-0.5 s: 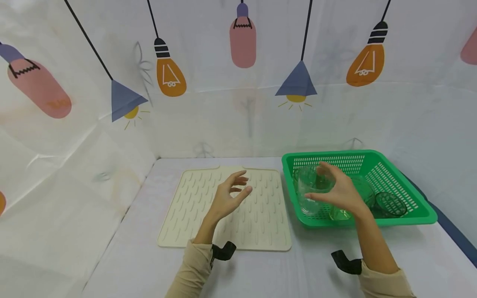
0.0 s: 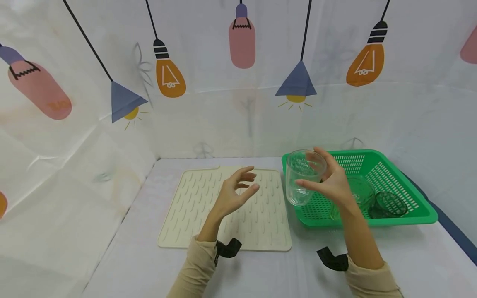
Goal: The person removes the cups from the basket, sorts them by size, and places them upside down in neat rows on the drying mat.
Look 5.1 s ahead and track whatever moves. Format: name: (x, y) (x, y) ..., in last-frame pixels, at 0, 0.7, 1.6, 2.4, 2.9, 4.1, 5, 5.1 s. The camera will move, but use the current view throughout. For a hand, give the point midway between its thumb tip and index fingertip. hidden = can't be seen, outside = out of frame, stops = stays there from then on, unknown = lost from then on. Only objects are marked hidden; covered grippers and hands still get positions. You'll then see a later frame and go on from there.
tall clear glass: (303, 176) (273, 180) (259, 183) (255, 180) (255, 179) (263, 173) (241, 169) (240, 168)
left hand: (256, 179) (267, 171) (259, 171) (248, 168) (241, 169) (214, 215) (159, 227) (159, 228)
right hand: (308, 166) (276, 169) (268, 179) (264, 197) (272, 191) (271, 160) (244, 154) (243, 153)

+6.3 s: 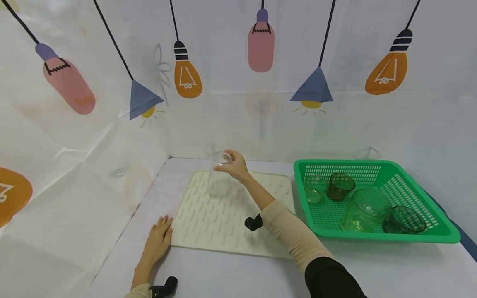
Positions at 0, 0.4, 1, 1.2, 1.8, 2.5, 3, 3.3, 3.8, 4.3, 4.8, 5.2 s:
tall clear glass: (220, 173) (214, 175) stops
right hand: (219, 159) (210, 164) (208, 165) (215, 165) (248, 174) (293, 184) (335, 190) (360, 188) (370, 192) (375, 197) (371, 204) (372, 203)

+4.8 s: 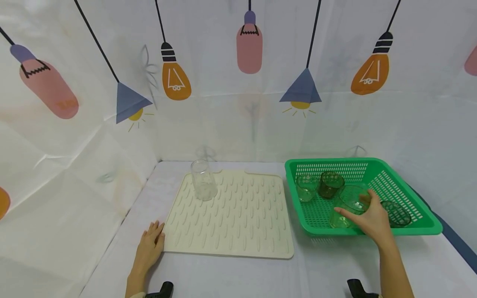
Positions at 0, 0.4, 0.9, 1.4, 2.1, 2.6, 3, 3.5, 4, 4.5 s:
tall light green glass: (350, 207) (350, 207) (352, 198) (339, 191) (305, 187) (278, 190) (269, 193) (260, 198) (255, 199) (255, 198)
left hand: (160, 232) (160, 232) (160, 232) (160, 232) (161, 232) (168, 230) (193, 214) (233, 196) (252, 191) (255, 189)
right hand: (360, 200) (361, 199) (361, 191) (348, 182) (311, 177) (281, 181) (271, 184) (261, 189) stops

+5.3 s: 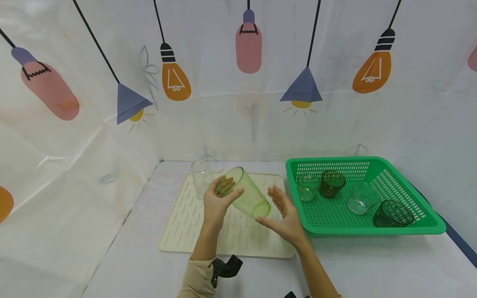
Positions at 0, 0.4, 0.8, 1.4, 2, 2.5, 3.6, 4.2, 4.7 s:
tall light green glass: (245, 194) (247, 191) (251, 190) (260, 197) (264, 203) (257, 200) (241, 181) (234, 177) (230, 178)
left hand: (233, 183) (229, 182) (231, 183) (225, 195) (175, 224) (159, 232) stops
right hand: (267, 204) (265, 205) (269, 199) (282, 189) (271, 191) (263, 185) (241, 165) (232, 163) (227, 164)

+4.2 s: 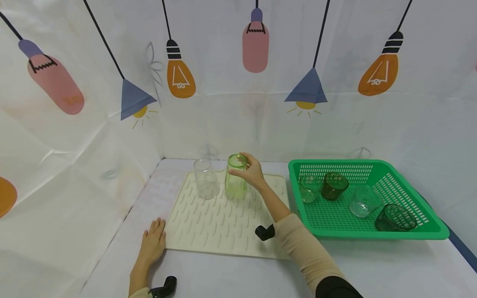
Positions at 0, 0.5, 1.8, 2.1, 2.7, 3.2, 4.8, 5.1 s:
right hand: (234, 162) (230, 164) (235, 170) (252, 174) (293, 181) (338, 190) unknown

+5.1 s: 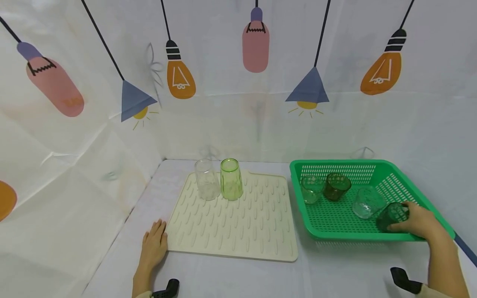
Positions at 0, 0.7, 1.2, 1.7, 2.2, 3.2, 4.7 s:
short smoky gray glass: (393, 217) (408, 211) (398, 206) (376, 205) (355, 202) (320, 198) (279, 199)
right hand: (404, 217) (418, 207) (408, 202) (384, 201) (362, 200) (325, 195) (281, 196)

